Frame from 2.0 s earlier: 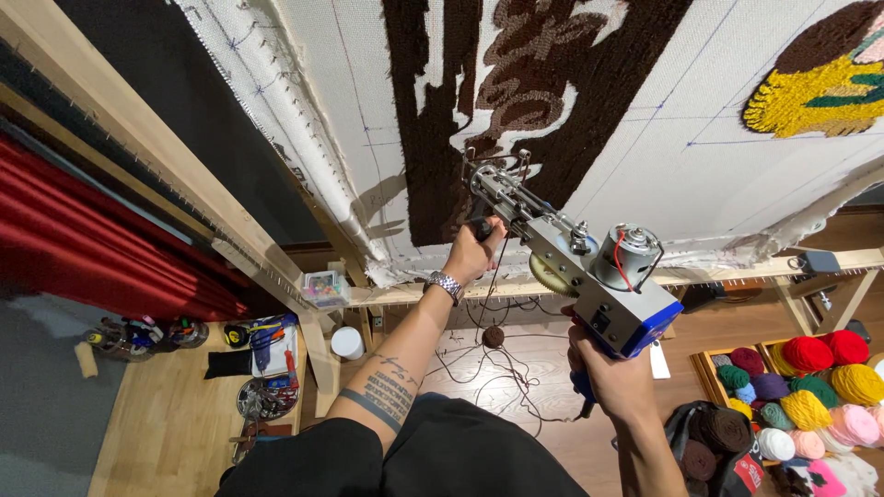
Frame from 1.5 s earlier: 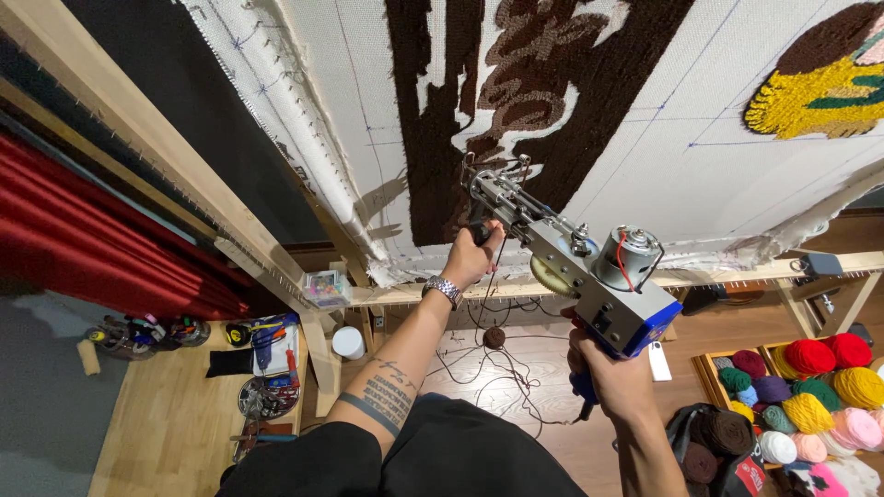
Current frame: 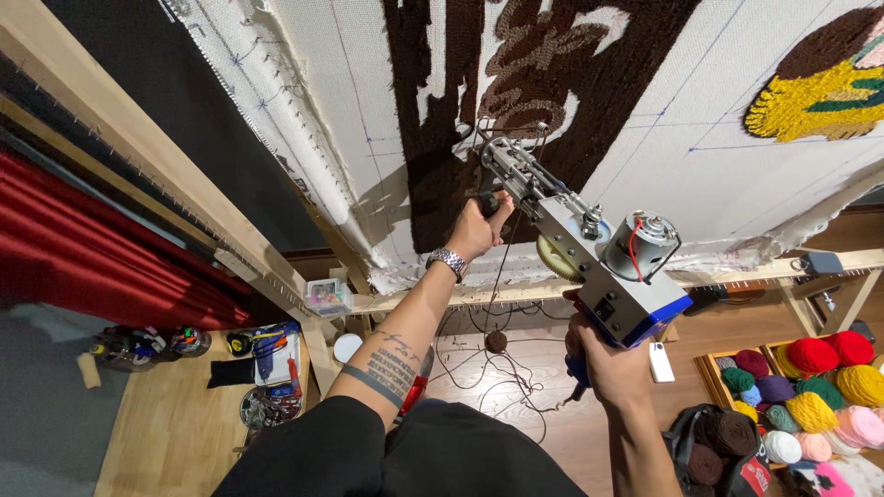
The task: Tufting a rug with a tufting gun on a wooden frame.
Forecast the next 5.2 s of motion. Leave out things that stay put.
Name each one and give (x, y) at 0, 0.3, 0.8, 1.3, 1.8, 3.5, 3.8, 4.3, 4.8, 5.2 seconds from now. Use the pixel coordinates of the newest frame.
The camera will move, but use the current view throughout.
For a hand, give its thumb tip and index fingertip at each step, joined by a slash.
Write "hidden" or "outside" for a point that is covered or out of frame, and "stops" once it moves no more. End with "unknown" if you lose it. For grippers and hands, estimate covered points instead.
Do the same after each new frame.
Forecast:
silver and blue tufting gun: (586, 257) (586, 259) (587, 265) (589, 264) (590, 260) (546, 234) (540, 239) (544, 233) (551, 233) (553, 225)
left hand: (513, 202)/(508, 202) (514, 207)/(504, 207) (515, 210)/(508, 213) (515, 204)/(512, 206) (517, 203)/(510, 202) (498, 209)/(493, 190) (501, 181)/(466, 171) (498, 182)/(474, 173) (504, 175)/(476, 160) (499, 168)/(474, 168)
right hand: (577, 325)/(577, 311) (577, 329)/(580, 318) (578, 330)/(576, 315) (578, 331)/(578, 315) (579, 326)/(579, 310) (536, 296)/(539, 291) (524, 294)/(527, 289) (526, 286)/(529, 275) stops

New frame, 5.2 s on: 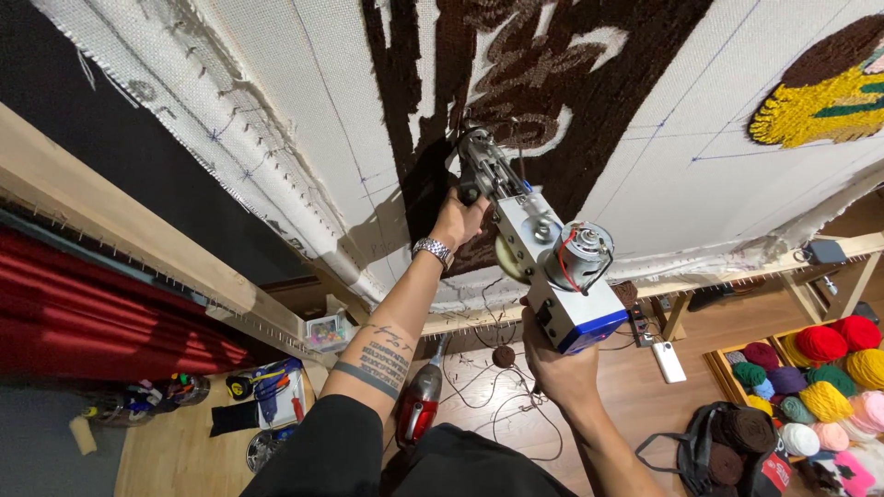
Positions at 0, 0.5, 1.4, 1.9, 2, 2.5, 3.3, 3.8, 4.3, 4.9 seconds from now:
silver and blue tufting gun: (544, 250) (541, 250) (541, 239) (541, 230) (541, 229) (543, 225) (545, 212) (552, 205) (557, 197) (568, 198)
left hand: (483, 192)/(458, 192) (484, 191)/(460, 189) (482, 186)/(447, 176) (485, 179)/(451, 177) (484, 179)/(449, 174) (482, 173)/(447, 164) (473, 155)/(458, 154) (486, 152)/(442, 145) (490, 140)/(445, 137) (493, 137)/(461, 132)
right hand: (523, 324)/(526, 307) (524, 319)/(528, 303) (520, 312)/(519, 298) (521, 314)/(522, 296) (519, 313)/(520, 297) (521, 301)/(521, 286) (525, 292)/(524, 281) (528, 290)/(529, 275) (527, 283)/(528, 274) (543, 290)/(545, 275)

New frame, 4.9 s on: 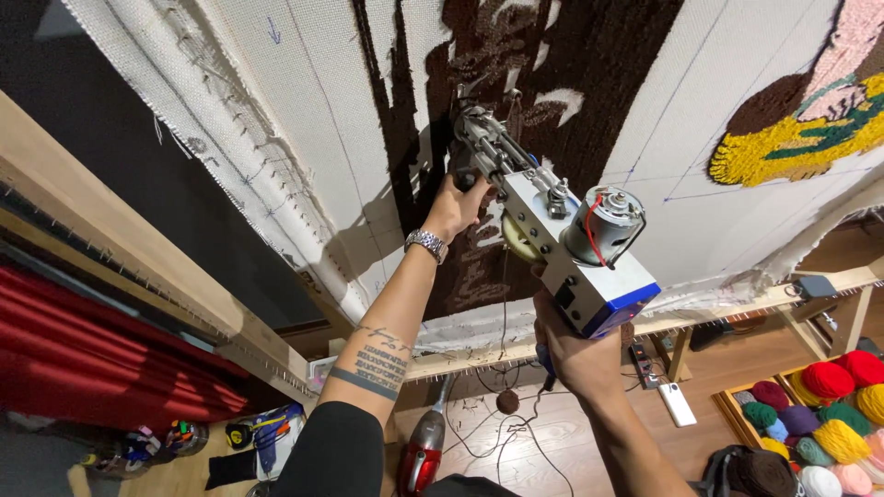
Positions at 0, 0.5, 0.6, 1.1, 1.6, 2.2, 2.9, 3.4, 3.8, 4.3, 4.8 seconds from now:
silver and blue tufting gun: (558, 226) (630, 256) (647, 255) (670, 267) (634, 294) (619, 297) (612, 294) (603, 288) (613, 300) stops
left hand: (490, 176)/(461, 172) (528, 213)/(540, 218) (538, 206)/(550, 215) (552, 222)/(566, 222) (546, 266)/(551, 271) (547, 280)/(551, 277) (539, 272)/(544, 277) (533, 272)/(538, 272) (546, 278)/(544, 279) stops
right hand: (540, 304)/(541, 292) (627, 338)/(625, 314) (638, 340)/(633, 311) (663, 350)/(652, 313) (645, 365)/(645, 359) (635, 373)/(631, 362) (627, 367)/(623, 360) (617, 360)/(611, 346) (626, 372)/(620, 357) (632, 379)/(628, 369) (630, 377)/(627, 367)

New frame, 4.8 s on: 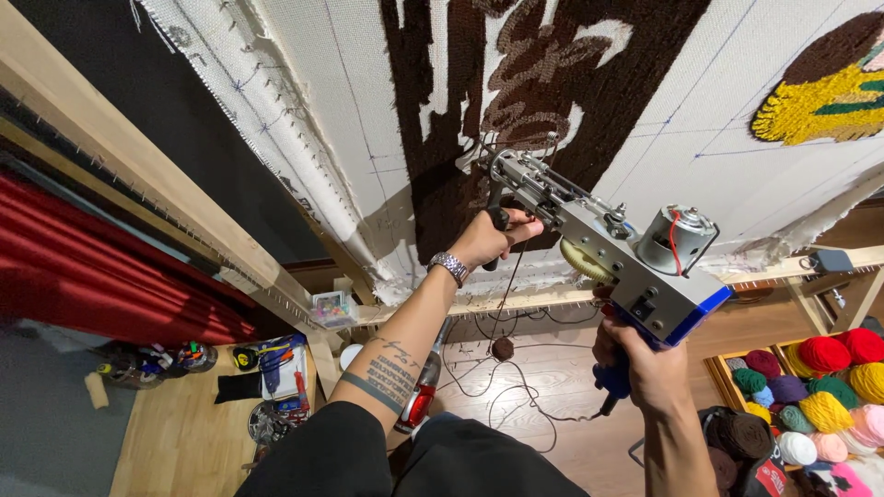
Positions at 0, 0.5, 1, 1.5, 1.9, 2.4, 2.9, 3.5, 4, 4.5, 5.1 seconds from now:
silver and blue tufting gun: (609, 251) (596, 241) (558, 232) (545, 227) (544, 226) (550, 225) (552, 222) (552, 224) (558, 221) (564, 217) (565, 208)
left hand: (542, 226)/(535, 230) (534, 213)/(532, 221) (511, 198)/(499, 209) (495, 192)/(488, 204) (499, 189)/(492, 200) (505, 193)/(492, 200) (504, 187)/(483, 192) (507, 188)/(486, 187) (508, 182)/(496, 180) (510, 177)/(499, 165) (512, 170)/(477, 166)
right hand: (609, 327)/(608, 317) (596, 315)/(597, 303) (553, 298)/(559, 299) (530, 284)/(537, 272) (527, 284)/(532, 270) (529, 280)/(535, 269) (531, 278)/(534, 269) (527, 289)/(532, 273) (534, 283)/(539, 269) stops

